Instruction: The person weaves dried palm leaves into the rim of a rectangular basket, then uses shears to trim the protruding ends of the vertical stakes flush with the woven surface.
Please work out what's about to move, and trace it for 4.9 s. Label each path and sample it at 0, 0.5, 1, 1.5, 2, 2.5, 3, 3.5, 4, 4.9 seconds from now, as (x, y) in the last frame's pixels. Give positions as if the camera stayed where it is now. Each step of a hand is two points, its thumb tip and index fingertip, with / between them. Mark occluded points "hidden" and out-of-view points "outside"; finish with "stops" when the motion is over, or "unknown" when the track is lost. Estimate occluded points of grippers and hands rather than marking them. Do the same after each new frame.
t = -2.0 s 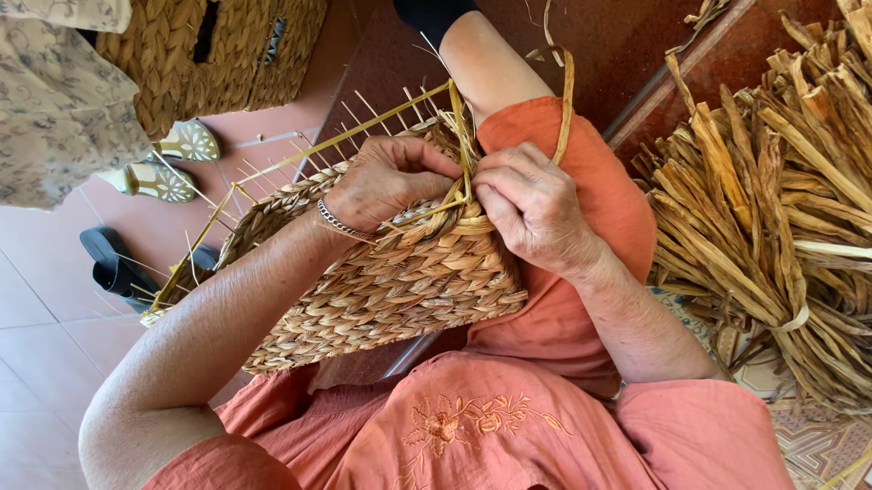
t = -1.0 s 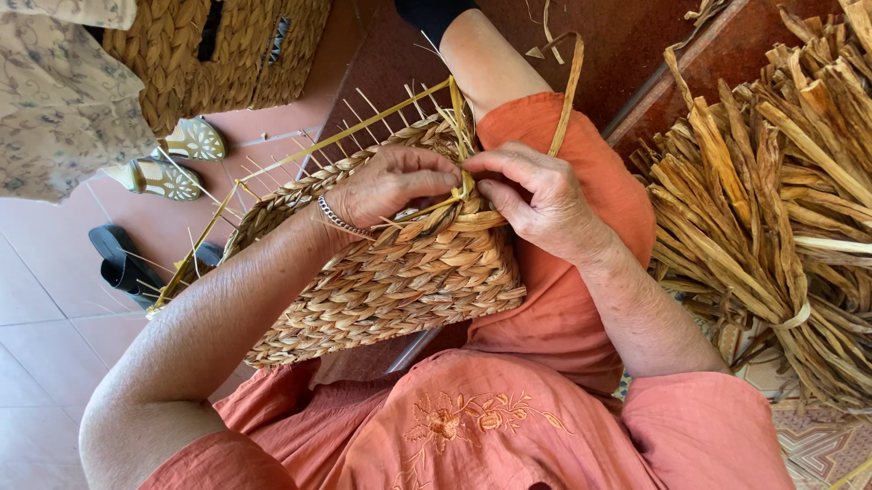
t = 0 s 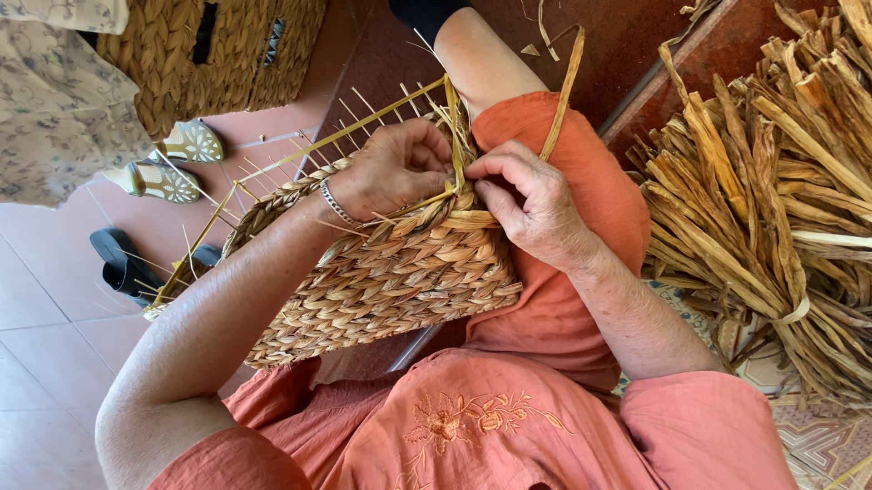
rectangular woven basket with yellow rim frame: (358, 252) (359, 247) (358, 247) (362, 253) (356, 248) (335, 253) (332, 252) (334, 248) (313, 307) (338, 369)
thin dried leaf strand with curled tip: (561, 106) (564, 103) (567, 96) (571, 91) (517, 146) (512, 135) (519, 127) (550, 115) (541, 139) (405, 401)
left hand: (453, 181)/(451, 159) (441, 200)/(459, 175) (448, 181)/(447, 165) (462, 175)/(461, 166) (392, 118)/(386, 91) (433, 188)/(390, 182) (433, 175)/(389, 170) (493, 124)/(467, 129) (354, 205)/(351, 220) (287, 390)/(288, 382)
right hand: (482, 185)/(474, 172) (492, 189)/(483, 178) (488, 177)/(473, 157) (493, 177)/(483, 158) (495, 149)/(489, 139) (516, 144)/(522, 128) (531, 135)/(548, 126) (569, 124)/(577, 111) (679, 133)/(691, 121) outside/(338, 483)

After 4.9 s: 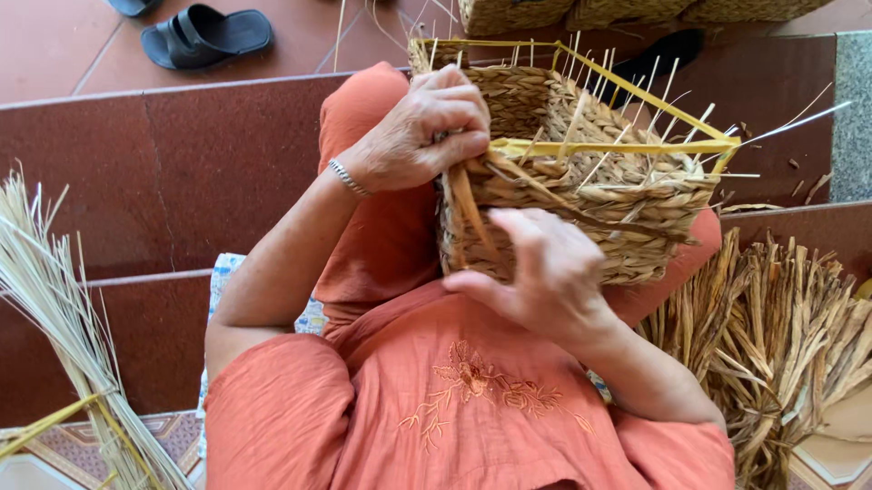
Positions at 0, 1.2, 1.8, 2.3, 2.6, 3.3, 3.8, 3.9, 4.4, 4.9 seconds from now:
rectangular woven basket with yellow rim frame: (565, 163) (535, 149) (532, 149) (520, 187) (499, 201) (513, 198) (553, 159) (544, 154) (520, 136) (525, 142)
thin dried leaf strand with curled tip: (586, 218) (492, 138) (518, 148) (548, 212) (544, 221) (550, 213) (575, 178) (568, 173) (608, 169) (571, 156)
thick dried leaf strand: hidden hidden hidden hidden hidden (719, 269) (692, 252) (684, 247) (622, 206) (644, 211)
left hand: (485, 148)/(477, 147) (477, 178)/(480, 143) (460, 167)/(451, 160) (427, 169)/(421, 161) (396, 171)/(385, 168) (414, 164)/(404, 149) (453, 161)/(454, 148) (446, 168)/(452, 156) (441, 192)/(437, 178) (469, 143)/(486, 110)
right hand: (462, 280)/(510, 222) (497, 135)/(508, 123) (498, 145)/(531, 150) (627, 243)/(643, 250) (772, 303)/(773, 304) (709, 257)/(717, 270) (845, 135)/(827, 128) (715, 156)/(721, 139) (467, 158)/(476, 152) (519, 197)/(525, 182)

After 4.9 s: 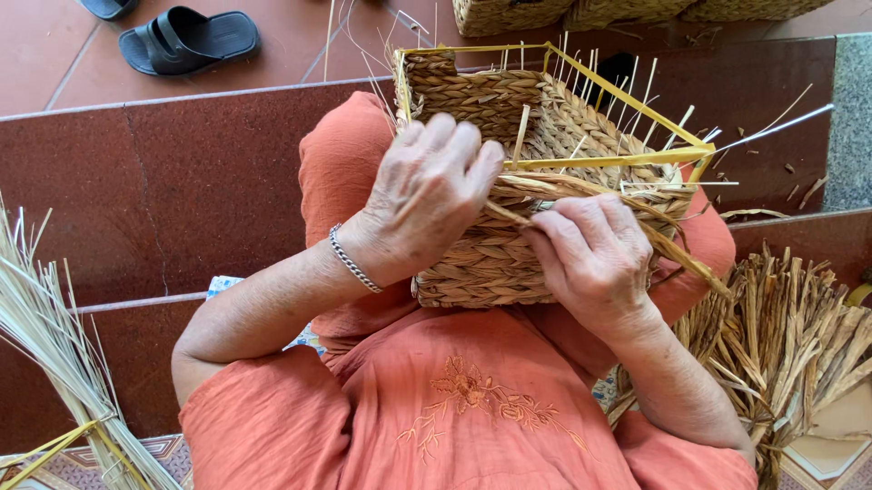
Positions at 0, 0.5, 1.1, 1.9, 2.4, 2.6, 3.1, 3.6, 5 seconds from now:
rectangular woven basket with yellow rim frame: (538, 170) (538, 174) (542, 174) (543, 176) (548, 174) (546, 173) (549, 170) (546, 168) (522, 178)
thin dried leaf strand with curled tip: (586, 186) hidden hidden (603, 212) (605, 209) (603, 206) (569, 212) (577, 213) (583, 229)
thick dried leaf strand: (661, 245) (559, 211) (547, 228) (630, 271) (671, 288) (609, 257) (573, 239) (570, 235) (625, 294)
left hand: (480, 170)/(499, 138) (501, 227)/(513, 186) (505, 196)/(492, 190) (512, 166)/(508, 166) (506, 176)/(521, 164) (493, 181)/(516, 161) (508, 188)/(524, 173) (509, 213)/(505, 208) (497, 185)/(500, 163)
right hand: (530, 223)/(538, 211) (556, 171)/(583, 176) (542, 197)/(585, 208) (726, 334)/(740, 323) (802, 312)/(818, 302) (723, 354)/(746, 311) (590, 194)/(601, 194) (590, 232)/(605, 230) (639, 240)/(641, 227)

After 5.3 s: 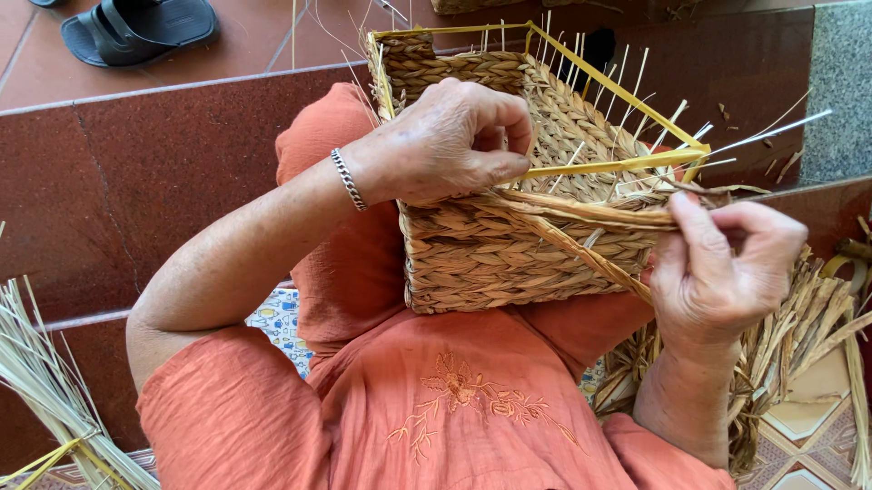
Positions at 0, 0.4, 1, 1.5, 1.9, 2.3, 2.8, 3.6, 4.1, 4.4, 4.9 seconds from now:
thin dried leaf strand with curled tip: (613, 215) (627, 243) (513, 176) (517, 144) (526, 139) (471, 158) (499, 154) (558, 146) (560, 161) (561, 172) (564, 193)
left hand: (521, 165)/(513, 155) (526, 172)/(523, 160) (524, 151)/(528, 162) (484, 193)/(504, 192) (490, 193)/(504, 190) (437, 92)/(417, 92) unknown
right hand: (676, 221)/(675, 201) (677, 238)/(696, 229) (509, 216)/(510, 214) (504, 225)/(510, 215) (493, 218)/(512, 204) (529, 230)/(535, 215) (481, 219)/(477, 197) (516, 226)/(520, 202) (539, 201)/(565, 184) (542, 209)/(562, 193) (572, 195)/(600, 191)

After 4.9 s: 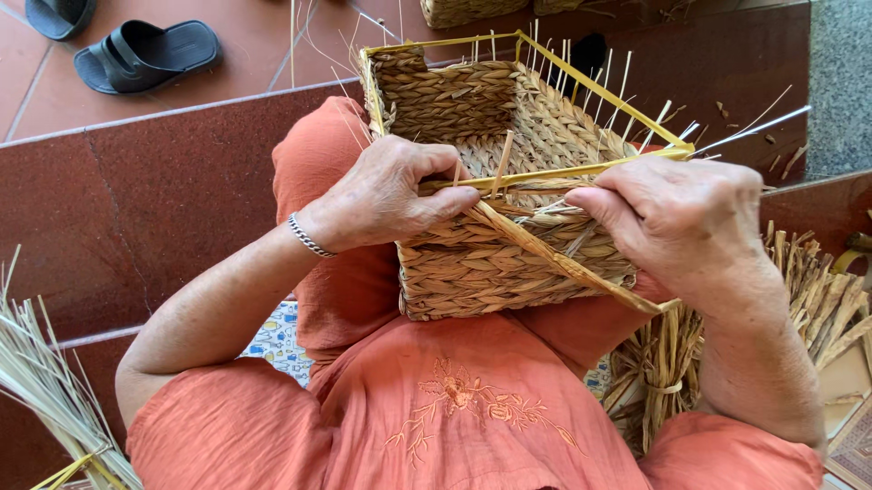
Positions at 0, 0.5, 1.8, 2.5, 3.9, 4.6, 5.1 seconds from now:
thin dried leaf strand with curled tip: (565, 188) (564, 257) (416, 291) stops
thick dried leaf strand: (579, 269) (550, 267) (682, 200) (711, 193) (525, 113) (479, 107) (417, 99)
left hand: (471, 194)/(459, 188) (495, 248)/(499, 204) (414, 113)/(436, 76) (543, 164)/(587, 142) (489, 74)/(481, 83) unknown
right hand: (573, 189)/(600, 185) (609, 334)/(591, 315) (530, 179)/(569, 180) (539, 197)/(565, 167) (501, 235)/(526, 213) (506, 241)/(538, 215) (523, 248)/(495, 226)

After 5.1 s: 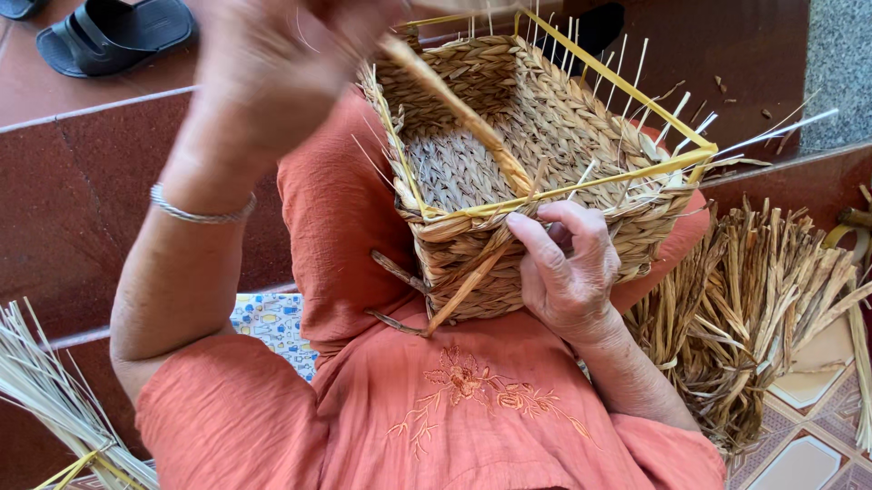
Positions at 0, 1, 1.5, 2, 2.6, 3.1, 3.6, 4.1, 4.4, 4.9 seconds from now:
rectangular woven basket with yellow rim frame: (531, 163) (528, 171) (528, 169) (527, 166) (525, 170) (527, 164) (525, 165) (522, 166) (525, 173) (544, 240)
thick dried leaf strand: (450, 102) (475, 101) (475, 101) (475, 101) (622, 280) (768, 302) hidden (379, 164) (401, 219) (274, 199)
left hand: (382, 18)/(379, 20) (484, 207)/(496, 202) (495, 207)/(493, 206) (483, 207)/(536, 141) (500, 225)/(493, 123) (503, 211)/(505, 151) (536, 194)/(531, 140) (450, 179)/(474, 234) (430, 229)/(434, 274) (173, 195)/(219, 221)
right hand: (537, 238)/(513, 218) (519, 247)/(500, 225) (526, 247)/(503, 222) (504, 218)/(520, 211) outside/(812, 332) outside outside/(815, 488) (502, 149)/(516, 152) (493, 150)/(516, 172) (469, 231)/(485, 201)

